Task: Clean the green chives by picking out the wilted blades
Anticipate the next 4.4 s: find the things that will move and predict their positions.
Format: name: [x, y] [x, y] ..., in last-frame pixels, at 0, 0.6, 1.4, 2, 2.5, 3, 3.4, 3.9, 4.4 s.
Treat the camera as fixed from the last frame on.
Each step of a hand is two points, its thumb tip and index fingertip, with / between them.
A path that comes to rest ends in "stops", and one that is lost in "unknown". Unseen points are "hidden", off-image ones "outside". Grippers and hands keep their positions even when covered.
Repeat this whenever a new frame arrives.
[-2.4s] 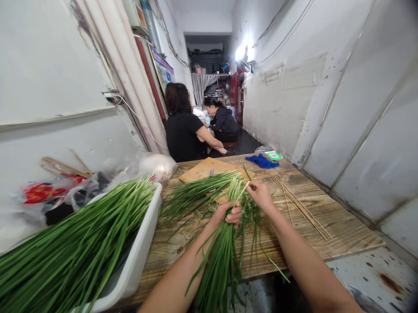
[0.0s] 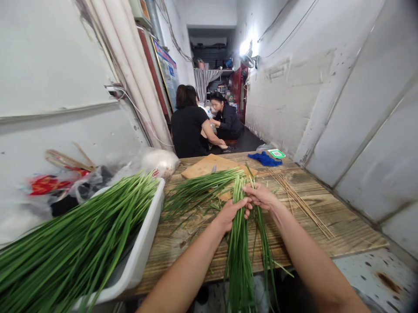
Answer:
bunch of green chives: [238, 237] [239, 238] [238, 238] [237, 239] [235, 237] [232, 237] stops
small bunch of green chives: [263, 235] [262, 236] [264, 232] [268, 233] [268, 231] [270, 227] [282, 235] [262, 230] [266, 230]
left hand: [248, 198]/[250, 201] [249, 199]/[250, 203] [245, 195]/[244, 199] [245, 196]/[241, 202] [246, 197]/[240, 204] [244, 198]/[239, 204] [241, 198]/[236, 201] stops
right hand: [243, 187]/[249, 192] [243, 184]/[250, 191] [244, 189]/[249, 192] [249, 194]/[250, 194] [250, 195]/[251, 196] [251, 186]/[252, 186] [246, 198]/[254, 201] [246, 186]/[247, 188] [249, 183]/[254, 184]

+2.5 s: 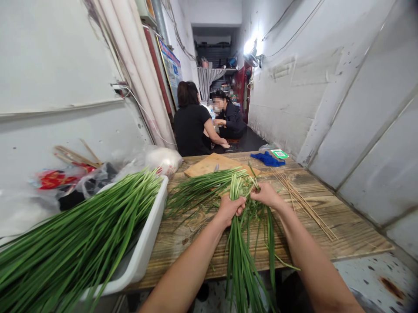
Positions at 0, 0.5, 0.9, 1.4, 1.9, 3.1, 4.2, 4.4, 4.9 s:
small bunch of green chives: [270, 231] [272, 227] [284, 235] [264, 230] [268, 230] [266, 227] stops
right hand: [253, 195]/[253, 196] [253, 185]/[254, 186] [248, 197]/[257, 201] [248, 185]/[249, 188] [251, 182]/[256, 184] [249, 186]/[256, 189] stops

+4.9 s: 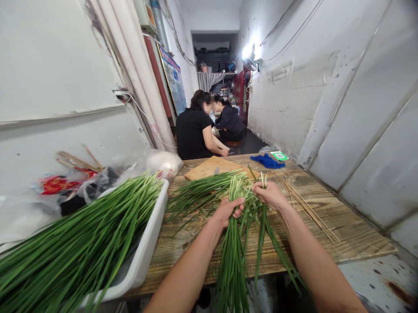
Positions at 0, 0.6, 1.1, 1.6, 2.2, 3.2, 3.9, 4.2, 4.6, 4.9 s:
small bunch of green chives: [266, 230] [270, 226] [270, 227] [262, 227] [262, 234] [265, 238] [263, 235] stops
left hand: [247, 199]/[241, 201] [245, 198]/[242, 203] [243, 197]/[242, 202] [243, 197]/[241, 202] [244, 195]/[242, 200] [246, 196]/[250, 201] [245, 197]/[243, 201] stops
right hand: [251, 189]/[256, 193] [256, 185]/[258, 189] [249, 188]/[250, 190] [261, 175]/[263, 183] [244, 190]/[251, 196] [245, 186]/[252, 192] [254, 179]/[260, 185] [251, 182]/[256, 187] [254, 178]/[261, 187] [247, 187]/[249, 190]

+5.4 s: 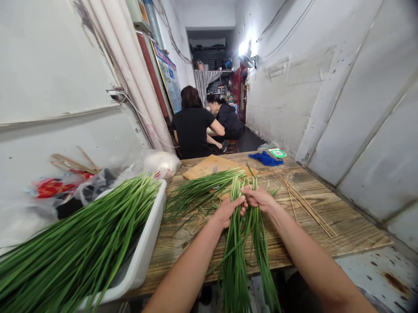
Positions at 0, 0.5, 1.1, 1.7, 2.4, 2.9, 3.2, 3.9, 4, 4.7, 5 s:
right hand: [240, 189]/[249, 193] [243, 186]/[252, 191] [244, 185]/[253, 188] [247, 181]/[252, 186] [243, 187]/[246, 190] [242, 189]/[251, 193] [246, 181]/[250, 189] [243, 187]/[252, 192] [245, 184]/[252, 190] [243, 183]/[248, 191] [248, 182]/[254, 185]

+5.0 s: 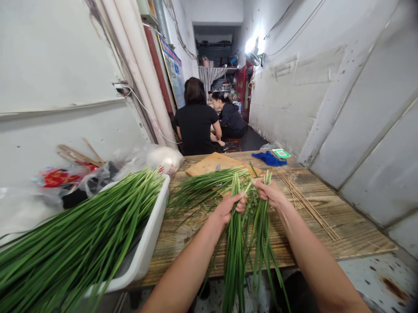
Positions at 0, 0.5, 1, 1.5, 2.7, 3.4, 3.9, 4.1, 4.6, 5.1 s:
left hand: [246, 193]/[245, 197] [249, 194]/[248, 198] [252, 197]/[246, 200] [250, 195]/[246, 198] [247, 193]/[249, 198] [247, 193]/[248, 198] [247, 193]/[247, 199] [247, 193]/[248, 199] [253, 199]/[255, 205] [246, 191]/[246, 197]
right hand: [252, 181]/[257, 184] [248, 183]/[257, 189] [258, 173]/[263, 183] [246, 184]/[248, 190] [247, 185]/[252, 189] [246, 185]/[252, 192] [254, 179]/[262, 184] [249, 186]/[249, 183] [249, 181]/[255, 188] [249, 183]/[255, 190]

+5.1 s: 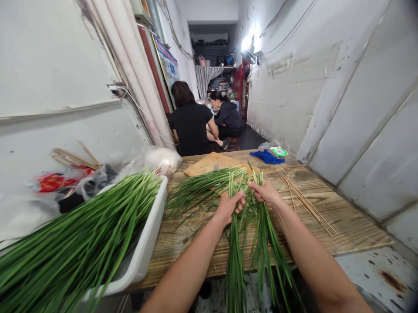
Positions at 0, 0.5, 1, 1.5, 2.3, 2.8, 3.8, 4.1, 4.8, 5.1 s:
bunch of green chives: [234, 237] [234, 237] [234, 237] [234, 237] [233, 235] [229, 232] [224, 235] [225, 235] [229, 235] [229, 235]
small bunch of green chives: [266, 233] [268, 229] [265, 233] [266, 231] [267, 230] [268, 228] [262, 228] [266, 230] [261, 230] [259, 225]
right hand: [247, 182]/[253, 188] [255, 177]/[261, 180] [245, 183]/[253, 189] [251, 180]/[258, 185] [251, 181]/[250, 179] [249, 188]/[245, 184] [254, 174]/[260, 182] [247, 183]/[250, 183] [243, 184]/[250, 189] [259, 169]/[261, 178]

